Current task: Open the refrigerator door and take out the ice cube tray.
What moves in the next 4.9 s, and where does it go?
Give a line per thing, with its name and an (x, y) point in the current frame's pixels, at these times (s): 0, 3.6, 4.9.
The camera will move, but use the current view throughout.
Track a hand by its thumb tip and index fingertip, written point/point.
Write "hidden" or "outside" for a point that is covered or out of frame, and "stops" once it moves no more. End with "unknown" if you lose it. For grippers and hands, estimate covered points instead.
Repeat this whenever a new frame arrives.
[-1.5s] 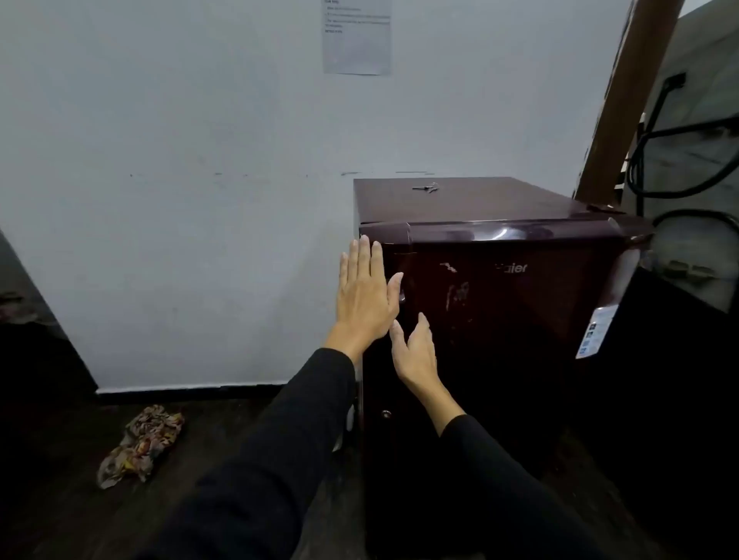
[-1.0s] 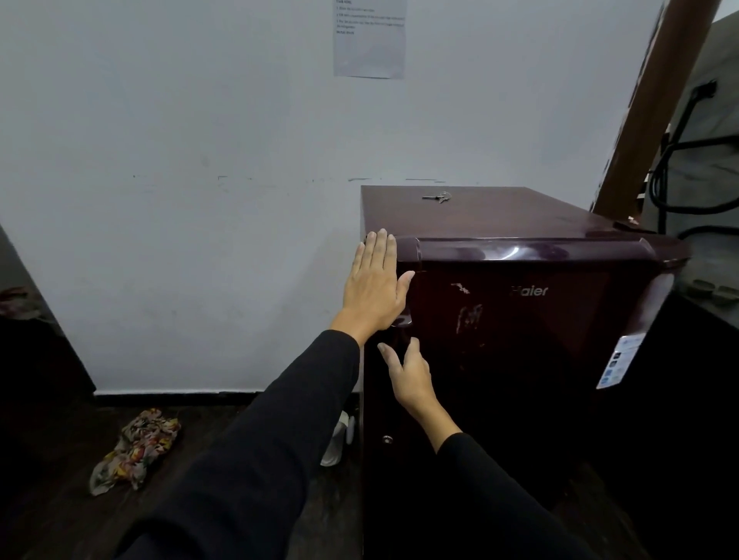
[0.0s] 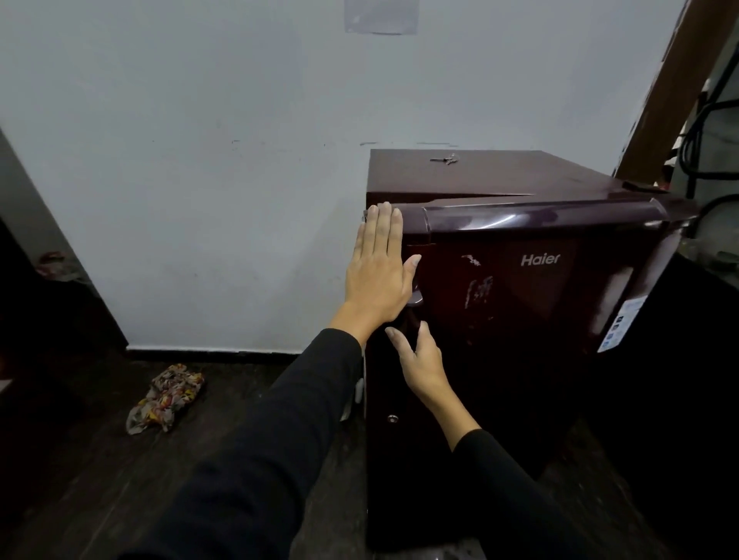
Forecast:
maroon refrigerator door: (502, 364) outside (628, 347)
white ice cube tray: hidden (596, 262) (469, 230)
left hand: (416, 253)/(391, 211) outside (425, 237)/(413, 230)
right hand: (392, 327)/(411, 321) outside (499, 239)/(505, 241)

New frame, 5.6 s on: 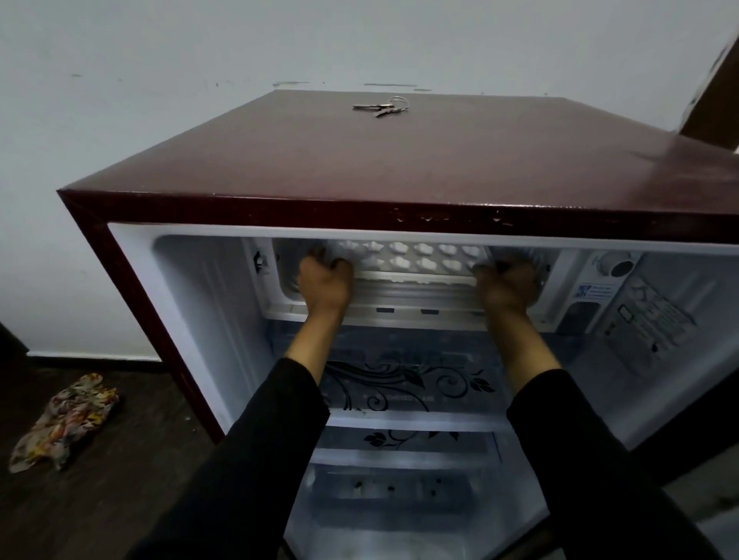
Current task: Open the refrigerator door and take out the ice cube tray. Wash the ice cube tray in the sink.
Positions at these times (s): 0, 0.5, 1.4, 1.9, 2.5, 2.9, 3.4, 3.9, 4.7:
white ice cube tray: (409, 259) (473, 420) hidden hidden hidden hidden hidden hidden hidden
left hand: (337, 265)/(341, 257) (345, 378)/(334, 341) unknown
right hand: (478, 265)/(484, 261) (595, 438)/(583, 418) unknown

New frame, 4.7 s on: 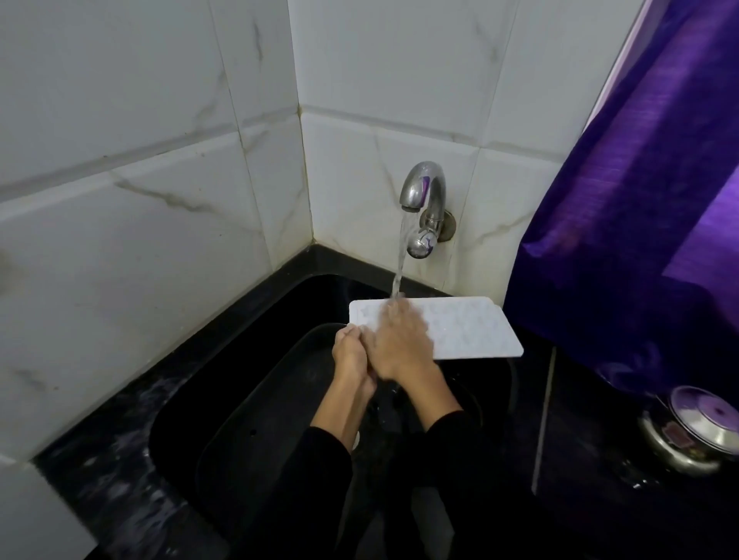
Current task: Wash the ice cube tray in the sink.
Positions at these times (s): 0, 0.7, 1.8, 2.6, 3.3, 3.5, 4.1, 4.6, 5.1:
white ice cube tray: (435, 327) (403, 327) (403, 358) (399, 345) (417, 352) (400, 346) (383, 355) (387, 368) (407, 364)
left hand: (354, 330)/(367, 326) (322, 328)/(333, 324) (326, 347)/(338, 343) (341, 351)/(354, 347) (353, 350)/(370, 345) (336, 344)/(350, 337) (318, 353)/(330, 344) (306, 339)/(328, 360) (337, 350)/(345, 352)
right hand: (368, 322)/(394, 293) (363, 325)/(391, 294) (386, 346)/(423, 323) (391, 357)/(414, 329) (351, 338)/(371, 311) (368, 338)/(391, 310) (402, 388)/(411, 333) (414, 353)/(454, 336) (473, 360)/(477, 353)

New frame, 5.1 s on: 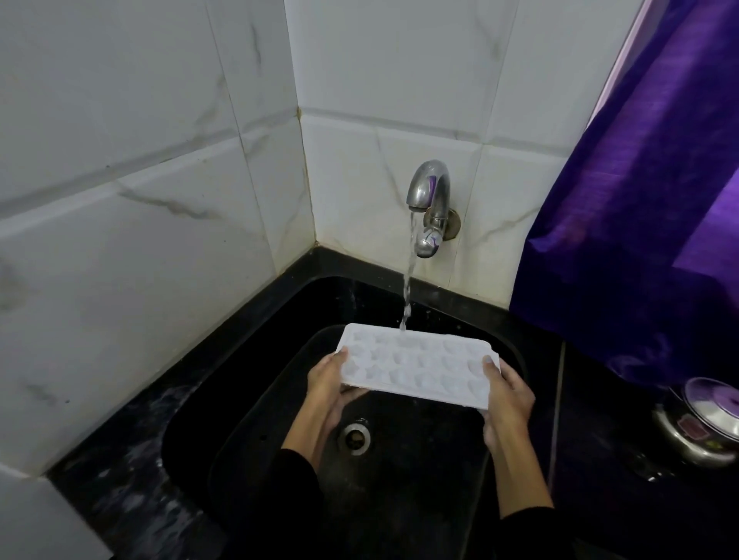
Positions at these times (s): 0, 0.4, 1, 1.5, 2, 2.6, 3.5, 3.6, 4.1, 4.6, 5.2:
white ice cube tray: (417, 365) (449, 356) (474, 356) (431, 355) (378, 354) (347, 336) (406, 329) (409, 330) (407, 333) (389, 388) (389, 466)
left hand: (347, 353)/(354, 355) (372, 331)/(384, 342) (403, 324)/(411, 334) (367, 336)/(374, 343) (302, 339)/(320, 351) (270, 335)/(292, 340) (338, 318)/(356, 325) (341, 319)/(360, 326) (336, 322)/(356, 329) (298, 377)/(325, 385) (282, 457)/(311, 462)
right hand: (483, 359)/(488, 351) (511, 357)/(527, 352) (538, 364)/(552, 362) (494, 351)/(509, 348) (438, 341)/(453, 337) (411, 315)/(418, 309) (418, 225)/(425, 248) (417, 226)/(424, 249) (424, 228)/(419, 244) (483, 343)/(471, 323) (499, 454)/(456, 412)

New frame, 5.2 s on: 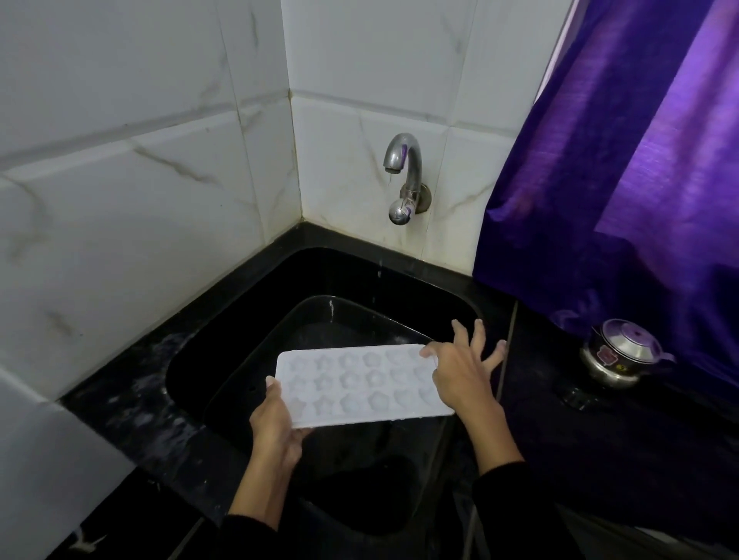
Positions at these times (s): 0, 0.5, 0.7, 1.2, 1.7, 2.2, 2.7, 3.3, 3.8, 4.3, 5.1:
white ice cube tray: (366, 383) (362, 396) (358, 390) (359, 384) (351, 381) (356, 377) (358, 375) (360, 376) (361, 381) stops
left hand: (277, 374)/(301, 382) (266, 387)/(294, 395) (265, 381)/(292, 390) (266, 373)/(290, 382) (256, 371)/(282, 378) (263, 365)/(288, 373) (265, 364)/(288, 372) (267, 364)/(292, 371) (268, 369)/(293, 378) stops
right hand: (454, 372)/(422, 343) (459, 383)/(414, 356) (447, 383)/(410, 355) (443, 383)/(411, 359) (446, 377)/(405, 344) (433, 372)/(386, 344) (435, 372)/(390, 340) (431, 371)/(392, 346) (434, 374)/(394, 346) (414, 375)/(366, 347) (411, 375)/(368, 348)

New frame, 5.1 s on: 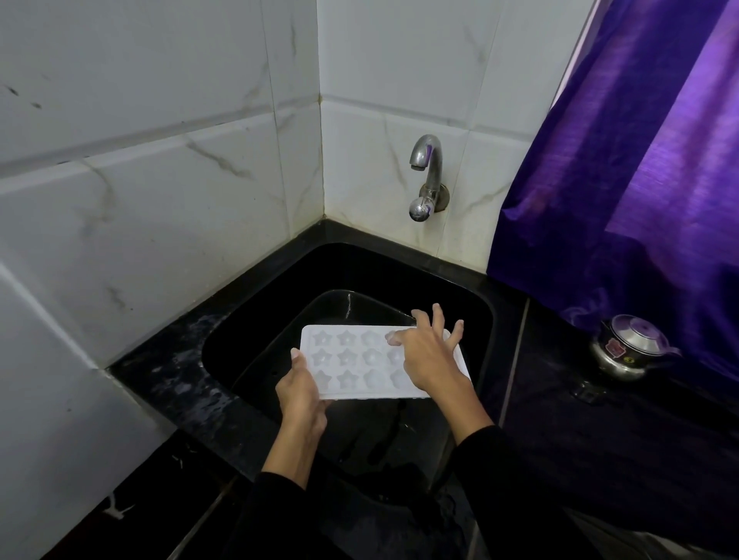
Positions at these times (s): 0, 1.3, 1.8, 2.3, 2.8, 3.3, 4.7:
left hand: (300, 347)/(322, 356) (300, 351)/(324, 360) (300, 353)/(323, 362) (296, 354)/(320, 361) (301, 356)/(325, 364) (303, 359)/(323, 366) (296, 362)/(321, 368)
right hand: (430, 357)/(389, 333) (412, 359)/(367, 339) (410, 358)/(370, 344) (410, 361)/(365, 334) (383, 366)/(344, 337) (381, 363)/(347, 337) (347, 358)/(319, 341)

